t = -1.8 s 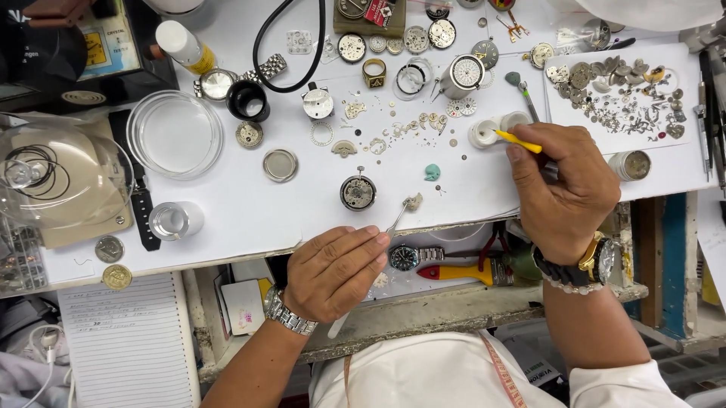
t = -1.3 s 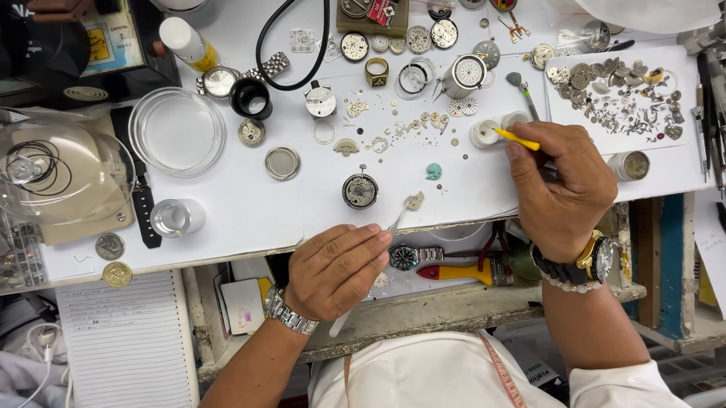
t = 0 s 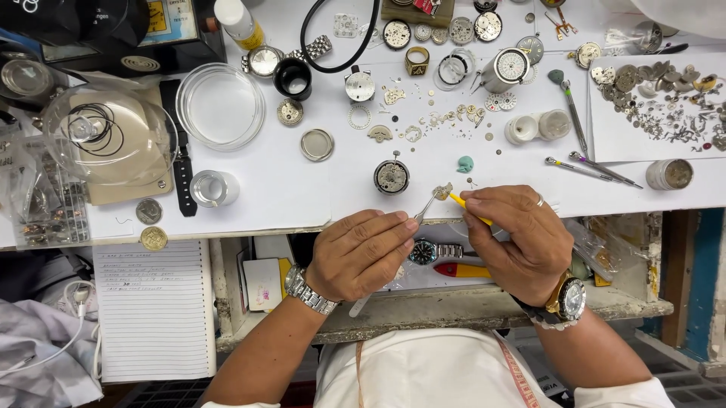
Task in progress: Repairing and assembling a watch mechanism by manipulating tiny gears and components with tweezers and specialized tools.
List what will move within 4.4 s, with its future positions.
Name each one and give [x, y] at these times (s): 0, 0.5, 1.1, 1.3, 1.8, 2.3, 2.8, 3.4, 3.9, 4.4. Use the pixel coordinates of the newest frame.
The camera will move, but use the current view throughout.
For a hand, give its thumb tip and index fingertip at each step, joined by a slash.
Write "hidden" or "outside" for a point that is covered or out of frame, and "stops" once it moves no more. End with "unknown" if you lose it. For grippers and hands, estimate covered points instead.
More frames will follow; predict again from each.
yellow oiler pen: [468, 206] [468, 206] [550, 159] [554, 146] [551, 144] [552, 143] [476, 208] stops
right hand: [466, 211]/[467, 207] [465, 211]/[467, 205] [552, 157]/[553, 154] [556, 145]/[560, 137] [552, 142]/[555, 134] [553, 142]/[556, 137] [474, 211]/[480, 205] [469, 209]/[473, 206] stops

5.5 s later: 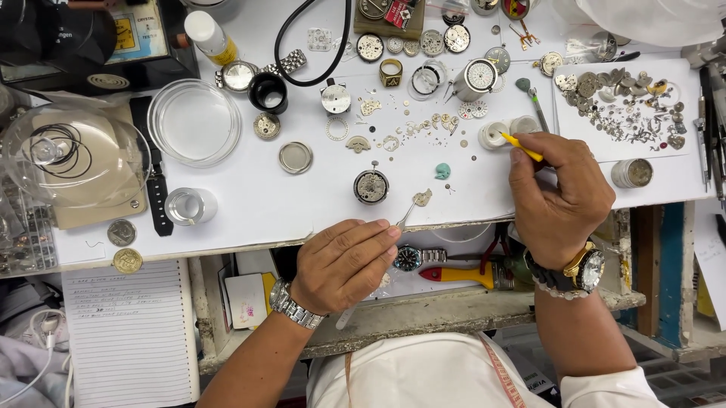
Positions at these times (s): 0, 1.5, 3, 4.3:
yellow oiler pen: [521, 146] [446, 215] [525, 146] [517, 172]
right hand: [522, 145]/[525, 137] [443, 219]/[449, 213] [529, 144]/[532, 138] [517, 171]/[521, 167]

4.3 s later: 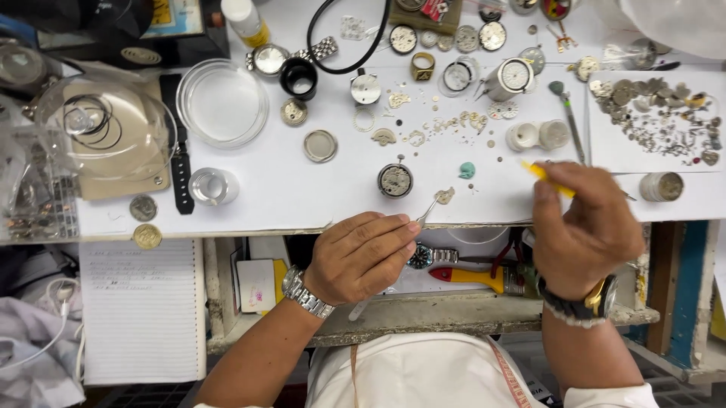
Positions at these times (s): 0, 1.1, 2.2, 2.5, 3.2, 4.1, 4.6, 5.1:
yellow oiler pen: [547, 178] [468, 211] [564, 181] stops
steel tweezers: [422, 220] [420, 221] [485, 327] [603, 288] [508, 167] [527, 288] [506, 281] [498, 279]
small metal watch bridge plate: [445, 196] [444, 197] [448, 198] [448, 198] [448, 198] [448, 198] [453, 197] [466, 189]
teal putty lump: [466, 170] [466, 170] [466, 170] [466, 170] [467, 171] [529, 186] stops
left hand: [413, 243]/[410, 252] [412, 249]/[417, 248] [453, 308]/[446, 313] [471, 294]/[459, 249] [377, 184]/[378, 163] [384, 176]/[381, 164] [385, 179]/[387, 161] [386, 178]/[391, 162]
right hand: [545, 177]/[550, 173] [462, 213]/[470, 209] [464, 350]/[466, 291] [586, 287]/[576, 260] [483, 172]/[472, 166] [508, 260]/[509, 242] [482, 254]/[474, 247] [482, 256]/[476, 251]

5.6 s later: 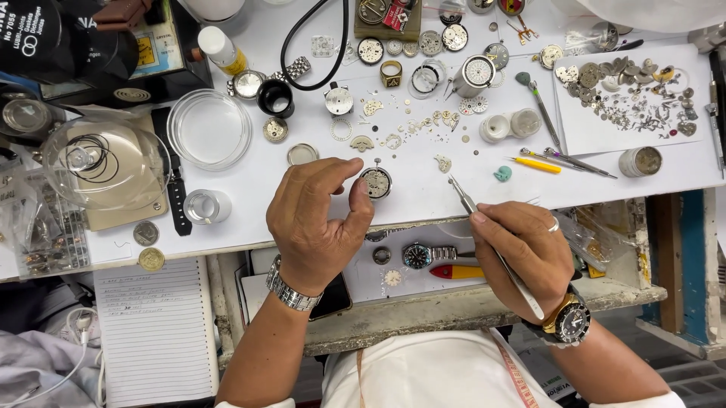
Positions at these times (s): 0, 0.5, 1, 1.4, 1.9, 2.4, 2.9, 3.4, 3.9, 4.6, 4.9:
steel tweezers: [497, 247] [490, 240] [501, 242] [500, 243] [499, 243] [499, 242] [498, 240] [504, 239] [507, 241] [517, 241] [533, 244]
small metal watch bridge plate: [442, 163] [446, 160] [454, 173] [451, 174] [449, 174] [449, 175] [450, 174] [448, 172] [448, 172] [456, 174] [465, 179]
right hand: [480, 226]/[470, 222] [476, 222]/[467, 218] [487, 227]/[479, 229] [485, 227]/[476, 231] [483, 227]/[475, 229] [485, 232]/[476, 231] [482, 229]/[475, 228] [486, 221]/[481, 221] [483, 223]/[482, 216] [492, 223]/[491, 217] [502, 223]/[505, 218]

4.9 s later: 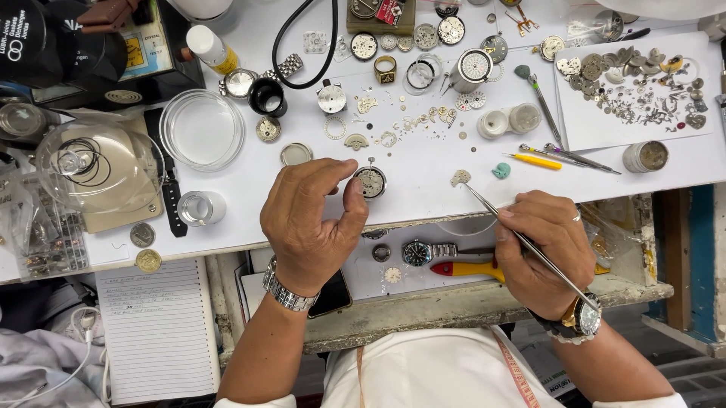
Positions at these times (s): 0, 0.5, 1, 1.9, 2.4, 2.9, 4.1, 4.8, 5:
steel tweezers: [530, 245] [519, 241] [516, 243] [500, 238] [506, 229] [492, 208] [500, 236] [496, 220] [493, 219]
small metal watch bridge plate: [461, 178] [458, 176] [458, 176] [448, 168] [439, 165] stops
right hand: [499, 223]/[501, 218] [487, 220]/[487, 215] [493, 226]/[496, 222] [477, 217]/[477, 215] [488, 211]/[495, 205] [477, 185]/[478, 185] [482, 218]/[486, 217] [476, 200]/[480, 198] [475, 200]/[478, 199]

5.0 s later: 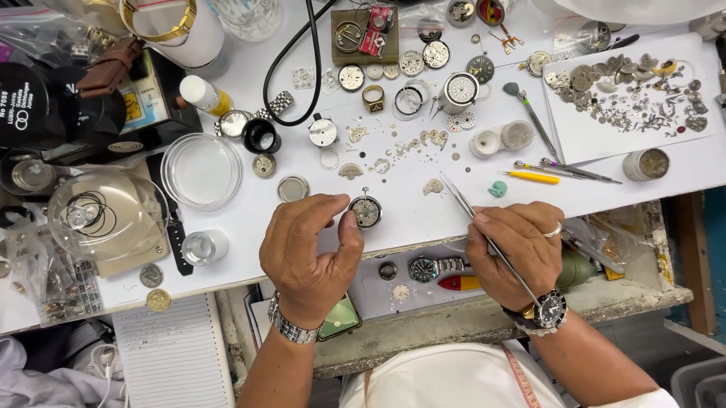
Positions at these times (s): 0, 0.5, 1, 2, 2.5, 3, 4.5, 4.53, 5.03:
steel tweezers: [490, 239] [491, 239] [491, 241] [492, 240] [492, 239] [488, 237] [495, 254] stops
right hand: [470, 221]/[473, 220] [469, 218]/[472, 218] [469, 220]/[472, 218] [471, 222]/[473, 219] [469, 220]/[474, 218] [466, 218]/[471, 216] [471, 238]/[476, 237] stops

